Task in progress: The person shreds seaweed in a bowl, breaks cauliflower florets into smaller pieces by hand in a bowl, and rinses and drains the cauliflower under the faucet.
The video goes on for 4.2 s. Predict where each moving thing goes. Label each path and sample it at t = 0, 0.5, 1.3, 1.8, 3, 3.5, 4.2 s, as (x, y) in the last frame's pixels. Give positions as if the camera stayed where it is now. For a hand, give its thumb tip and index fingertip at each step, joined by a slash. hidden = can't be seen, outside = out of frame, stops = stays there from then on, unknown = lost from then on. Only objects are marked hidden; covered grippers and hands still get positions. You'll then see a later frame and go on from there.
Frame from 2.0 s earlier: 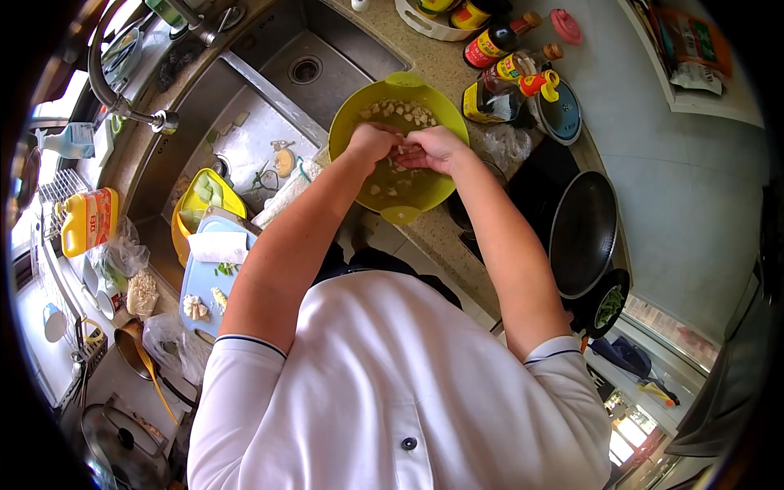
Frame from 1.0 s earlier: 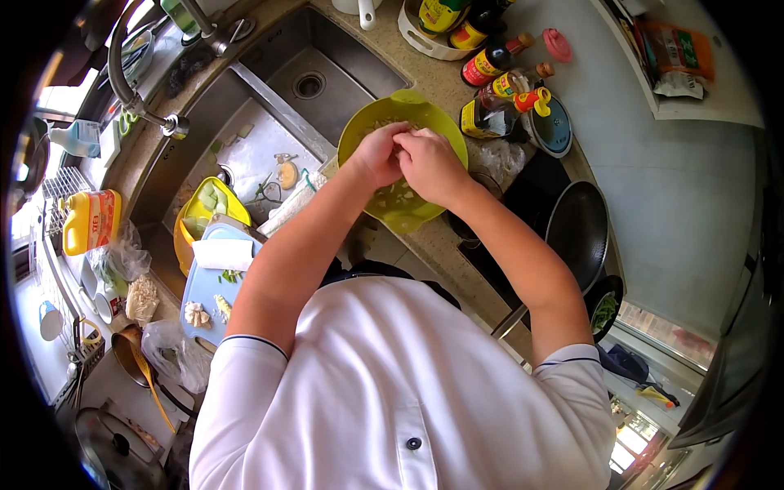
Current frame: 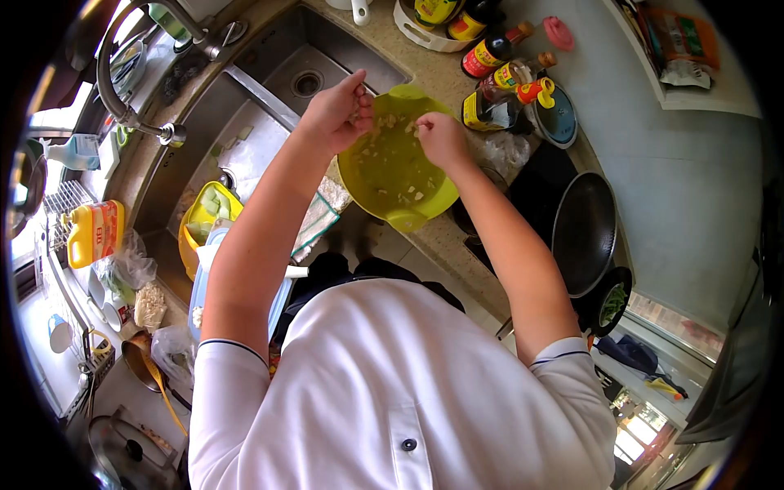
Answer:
lime green plastic bowl: (402, 157) (402, 157) (402, 157) (402, 157) (282, 144) (285, 142) (262, 117)
handful of small pale cauliflower pieces: (354, 116) (333, 120) (326, 129) hidden hidden hidden (194, 221)
left hand: (364, 73)/(357, 93) (340, 75)/(333, 96) (336, 86)/(329, 105) (347, 153)/(336, 160) (258, 152)/(260, 148) (276, 153)/(276, 158) (190, 198)/(193, 209)
right hand: (422, 126)/(420, 124) (387, 142)/(383, 139) (421, 160)/(420, 148) (461, 153)/(465, 149) (335, 98)/(326, 95) (331, 99)/(322, 99) (271, 64)/(275, 61)

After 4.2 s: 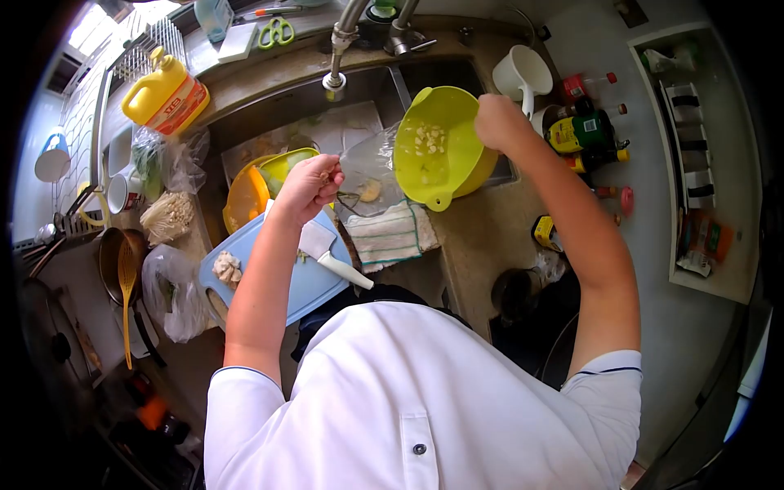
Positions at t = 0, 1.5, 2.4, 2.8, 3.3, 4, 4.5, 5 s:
lime green plastic bowl: (445, 147) (394, 129) (353, 116) (347, 120) (366, 125) (353, 171) (382, 172) (425, 183)
handful of small pale cauliflower pieces: (326, 181) hidden hidden hidden hidden hidden (426, 211) (426, 211)
left hand: (337, 159)/(335, 170) (355, 136)/(341, 156) (325, 157)/(318, 165) (290, 138)/(289, 168) (265, 155)/(263, 186) (266, 122)/(275, 157) (317, 153)/(321, 155) (239, 272)/(217, 254)
right hand: (484, 118)/(482, 116) (448, 140)/(446, 139) (403, 94)/(420, 87) (389, 127)/(381, 126) (399, 153)/(388, 150) (407, 185)/(397, 186) (434, 195)/(433, 194) (466, 214)/(462, 211)

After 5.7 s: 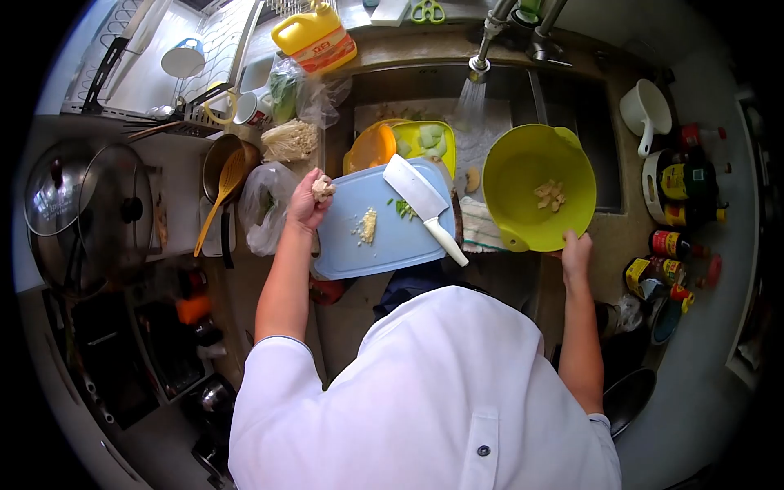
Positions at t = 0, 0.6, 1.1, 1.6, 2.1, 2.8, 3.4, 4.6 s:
lime green plastic bowl: (539, 187) (571, 226) (592, 248) (592, 248) (592, 248) (505, 134) (482, 99) (469, 104)
clump of large pale cauliflower chunks: (322, 187) (575, 238) (584, 251) stops
left hand: (315, 168)/(320, 176) (580, 250)/(584, 231) (556, 51)/(562, 64) (573, 47)/(571, 50) (603, 218)/(602, 204) (466, 149)/(472, 152) (450, 121)/(454, 119) (432, 127)/(437, 124)
right hand: (567, 229)/(561, 225) (583, 273)/(580, 273) (606, 292)/(624, 290) (587, 247)/(593, 240) (605, 251)/(603, 245) (525, 132)/(531, 122) (507, 94)/(504, 94) (467, 86)/(463, 92)

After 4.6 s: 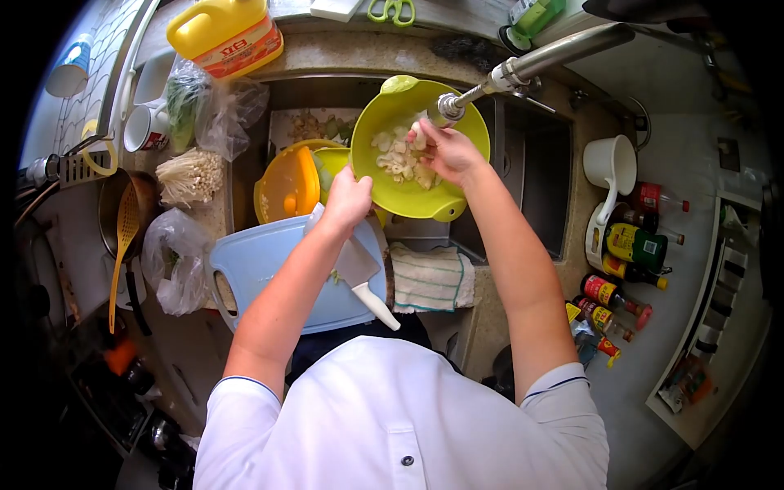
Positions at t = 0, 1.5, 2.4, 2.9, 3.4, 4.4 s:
right hand: (422, 124)/(414, 129) (420, 163)/(421, 149) (413, 156)/(419, 148) (393, 153)/(390, 150) (409, 142)/(409, 142) (425, 168)/(423, 148)

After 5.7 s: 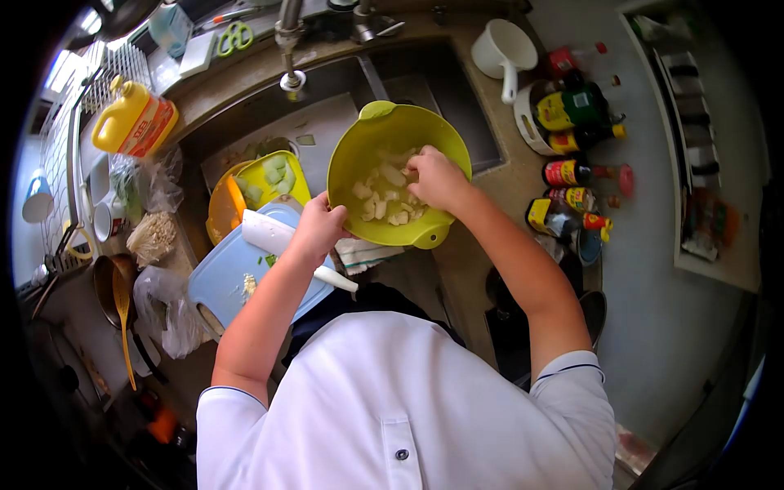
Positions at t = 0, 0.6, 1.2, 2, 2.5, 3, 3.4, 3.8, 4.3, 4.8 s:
lime green plastic bowl: (399, 174) (473, 221) (480, 225) stops
left hand: (350, 207)/(359, 198) (432, 236)/(441, 228) (454, 235)/(445, 224) (483, 216)/(484, 199) (511, 215)/(508, 218) (510, 214)/(513, 217) (474, 217)/(472, 214) (487, 222)/(492, 219) (503, 222)/(502, 223) (462, 228)/(466, 218)
right hand: (411, 182)/(410, 172) (480, 219)/(478, 216) (479, 214)/(482, 216) (479, 224)/(479, 223) (517, 224)/(515, 218) (515, 223)/(512, 217) (484, 226)/(482, 220) (490, 245)/(489, 241) (499, 215)/(497, 215) (467, 247)/(468, 243)

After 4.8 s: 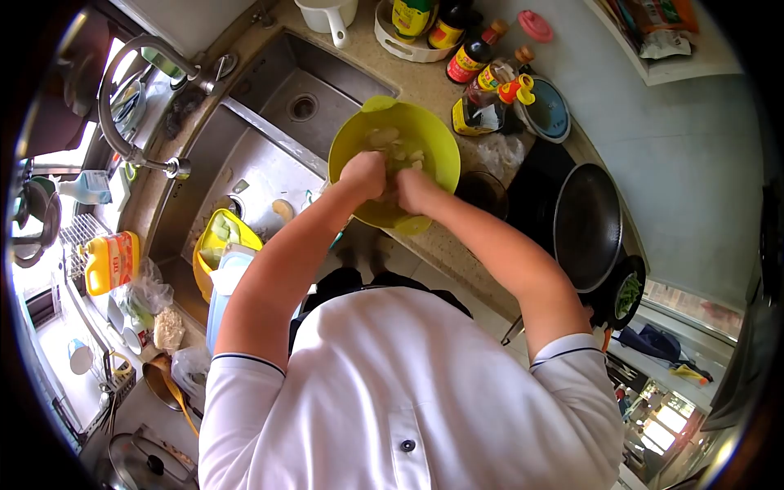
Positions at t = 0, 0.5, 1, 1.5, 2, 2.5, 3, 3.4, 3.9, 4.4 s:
left hand: (380, 182)/(380, 169) (392, 169)/(396, 169) (373, 179)/(372, 176) (389, 166)/(388, 154) (385, 158)/(382, 157) (402, 178)/(399, 176) (388, 144)/(396, 142) (386, 158)/(386, 163) (366, 160)/(372, 151) (392, 145)/(392, 151)
right hand: (399, 195)/(400, 190) (411, 159)/(412, 159) (405, 195)/(407, 193) (408, 165)/(409, 163) (407, 149)/(412, 147) (399, 173)/(397, 169) (415, 137)/(408, 134) (411, 156)/(411, 160) (414, 155)/(410, 149) (405, 150)/(397, 139)

